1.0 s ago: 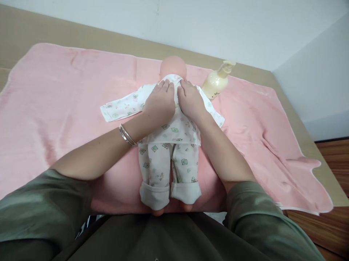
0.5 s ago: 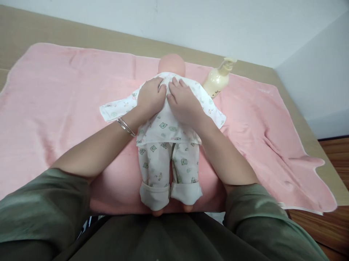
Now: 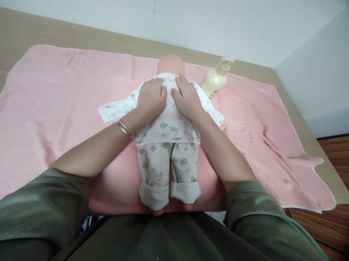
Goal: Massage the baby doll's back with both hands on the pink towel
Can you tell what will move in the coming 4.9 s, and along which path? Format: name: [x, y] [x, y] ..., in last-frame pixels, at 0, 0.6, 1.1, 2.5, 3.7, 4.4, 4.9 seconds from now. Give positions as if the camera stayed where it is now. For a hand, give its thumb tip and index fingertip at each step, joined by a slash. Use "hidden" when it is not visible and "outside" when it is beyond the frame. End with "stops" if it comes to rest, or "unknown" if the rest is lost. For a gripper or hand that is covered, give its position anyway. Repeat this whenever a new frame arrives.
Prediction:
left hand: [165, 86]/[169, 83] [157, 83]/[163, 80] [170, 92]/[174, 81] [162, 88]/[165, 81] [162, 88]/[164, 81] unknown
right hand: [173, 89]/[173, 79] [165, 100]/[162, 84] [172, 87]/[176, 78] [171, 92]/[169, 81] [173, 84]/[174, 67] [175, 78]/[165, 73] [231, 42]/[246, 5]

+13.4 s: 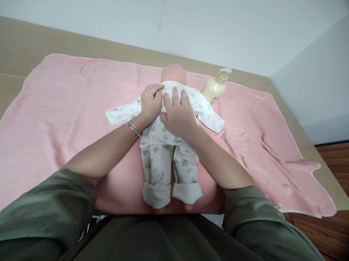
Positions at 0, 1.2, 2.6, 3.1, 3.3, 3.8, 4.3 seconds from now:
left hand: [157, 91]/[165, 89] [157, 93]/[165, 91] [156, 93]/[166, 92] [169, 97]/[169, 91] [175, 102]/[176, 92] [166, 94]/[167, 94] [171, 97]/[172, 94]
right hand: [164, 109]/[166, 91] [165, 105]/[163, 90] [162, 109]/[159, 96] [177, 93]/[180, 84] [177, 93]/[180, 86] [173, 98]/[175, 87] [176, 93]/[177, 89]

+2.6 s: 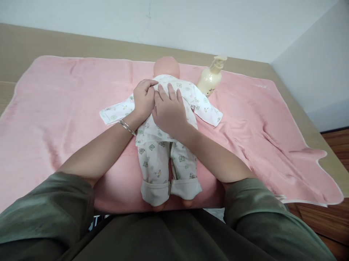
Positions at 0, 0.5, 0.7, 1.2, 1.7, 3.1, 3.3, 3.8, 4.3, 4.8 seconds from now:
left hand: [150, 89]/[159, 87] [163, 92]/[163, 86] [170, 97]/[170, 86] [160, 89]/[161, 89] [165, 92]/[166, 89] [161, 93]/[162, 96] [161, 91]/[162, 95] [161, 88]/[164, 86] [160, 88]/[164, 88] [160, 89]/[161, 92]
right hand: [156, 105]/[152, 92] [171, 87]/[174, 78] [171, 87]/[174, 79] [167, 92]/[169, 82] [170, 87]/[171, 83] [168, 88]/[171, 82] [169, 89]/[171, 88] [169, 93]/[169, 80] [168, 92]/[167, 80] [169, 91]/[169, 86]

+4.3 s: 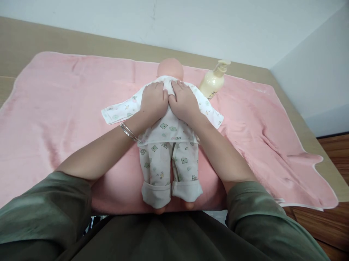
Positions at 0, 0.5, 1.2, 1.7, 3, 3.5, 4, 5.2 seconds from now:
left hand: [164, 89]/[167, 89] [164, 90]/[163, 93] [167, 92]/[167, 97] [165, 88]/[164, 92] [158, 88]/[161, 90] [159, 88]/[160, 91] [158, 88]/[161, 91] [164, 93]/[168, 91]
right hand: [171, 93]/[171, 81] [172, 93]/[172, 87] [174, 88]/[174, 86] [174, 95]/[173, 97] [170, 92]/[168, 83] [165, 93]/[163, 84] [176, 84]/[174, 68] [171, 93]/[170, 80]

